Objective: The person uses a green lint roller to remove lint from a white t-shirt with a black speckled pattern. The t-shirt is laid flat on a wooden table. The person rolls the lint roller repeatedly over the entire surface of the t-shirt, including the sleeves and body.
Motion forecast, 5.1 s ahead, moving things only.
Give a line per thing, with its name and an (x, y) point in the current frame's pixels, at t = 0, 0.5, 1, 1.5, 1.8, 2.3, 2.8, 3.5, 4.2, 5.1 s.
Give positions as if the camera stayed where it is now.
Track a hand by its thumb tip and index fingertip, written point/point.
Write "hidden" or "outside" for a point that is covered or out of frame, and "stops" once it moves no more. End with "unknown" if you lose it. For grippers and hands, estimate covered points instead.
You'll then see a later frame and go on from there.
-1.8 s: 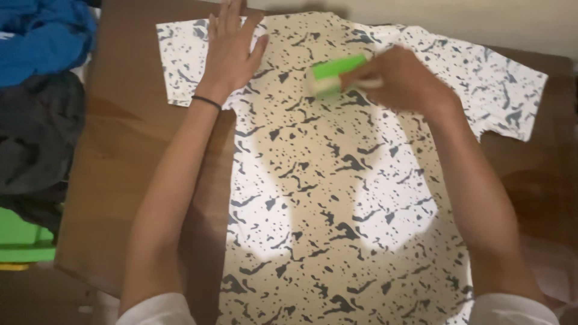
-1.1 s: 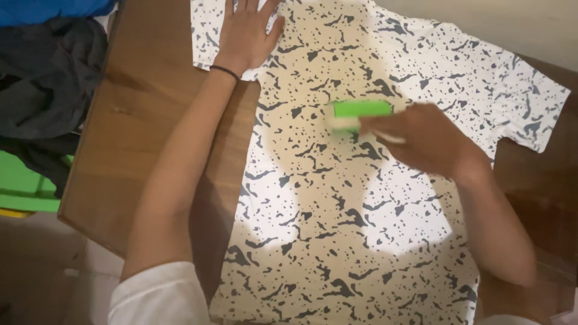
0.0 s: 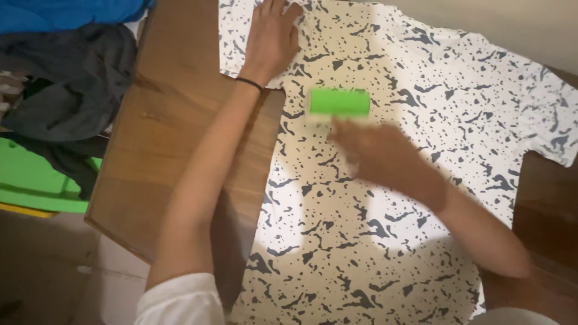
green lint roller with white handle: (339, 107) (338, 53) (323, 102) (317, 84) (298, 178) (305, 150) (301, 196) (299, 219) (292, 233) hidden
left hand: (292, 30)/(299, 13) (278, 65)/(283, 45) (268, 90)/(277, 80) (263, 92)/(275, 82) (272, 98)/(282, 85) (268, 100)/(286, 95) (280, 118)/(289, 112) (235, 313)/(223, 302) outside (293, 300)/(280, 266)
right hand: (342, 142)/(331, 133) (328, 93)/(332, 85) (322, 145)/(320, 136) (321, 128)/(301, 115) (295, 231)/(288, 208) (311, 192)/(294, 180) (302, 242)/(291, 226) (293, 267)/(281, 249) (285, 278)/(275, 263) (317, 152)/(323, 148)

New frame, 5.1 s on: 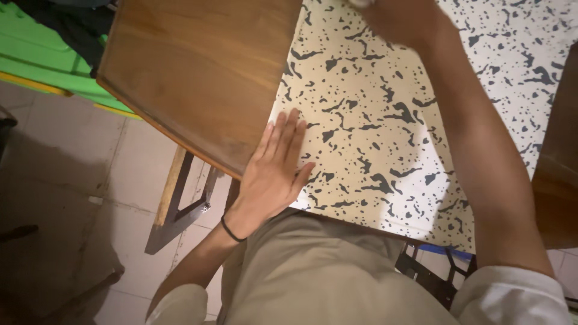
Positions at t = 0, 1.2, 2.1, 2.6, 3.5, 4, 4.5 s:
green lint roller with white handle: hidden hidden (378, 29) (398, 150) (407, 40) (434, 230) (438, 37)
left hand: (311, 162)/(301, 122) (310, 158)/(307, 122) (325, 143)/(321, 109) (331, 149)/(328, 109) (362, 165)/(357, 122) stops
right hand: (348, 3)/outside (377, 7)/(362, 17) (402, 62)/(371, 48) (427, 194)/(396, 163) (428, 76)/(400, 68) (482, 288)/(439, 239) (451, 61)/(434, 55)

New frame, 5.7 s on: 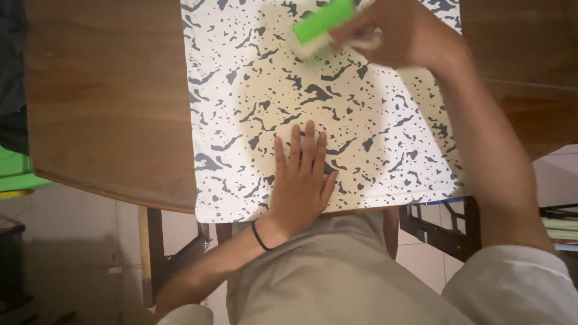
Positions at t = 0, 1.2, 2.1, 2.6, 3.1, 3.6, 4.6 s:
green lint roller with white handle: (325, 28) (377, 61) (425, 142) (451, 185) (418, 23) (471, 184) (477, 184)
left hand: (335, 173)/(320, 134) (314, 177)/(328, 140) (342, 169)/(359, 140) (378, 164)/(388, 145) (377, 165)/(384, 148) (376, 162)/(381, 153) (371, 161)/(377, 152)
right hand: (349, 45)/(333, 43) (410, 88)/(397, 84) unknown

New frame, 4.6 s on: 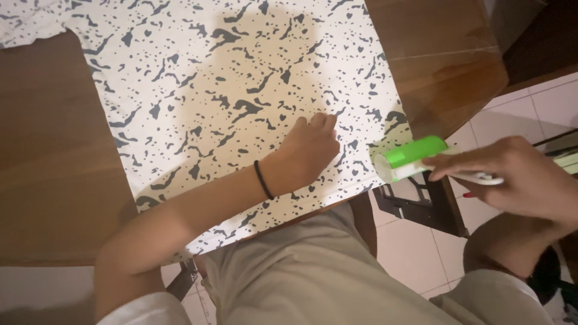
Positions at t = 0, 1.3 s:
green lint roller with white handle: (415, 157) outside
left hand: (315, 158)/(319, 149) outside
right hand: (461, 178)/(433, 174) outside

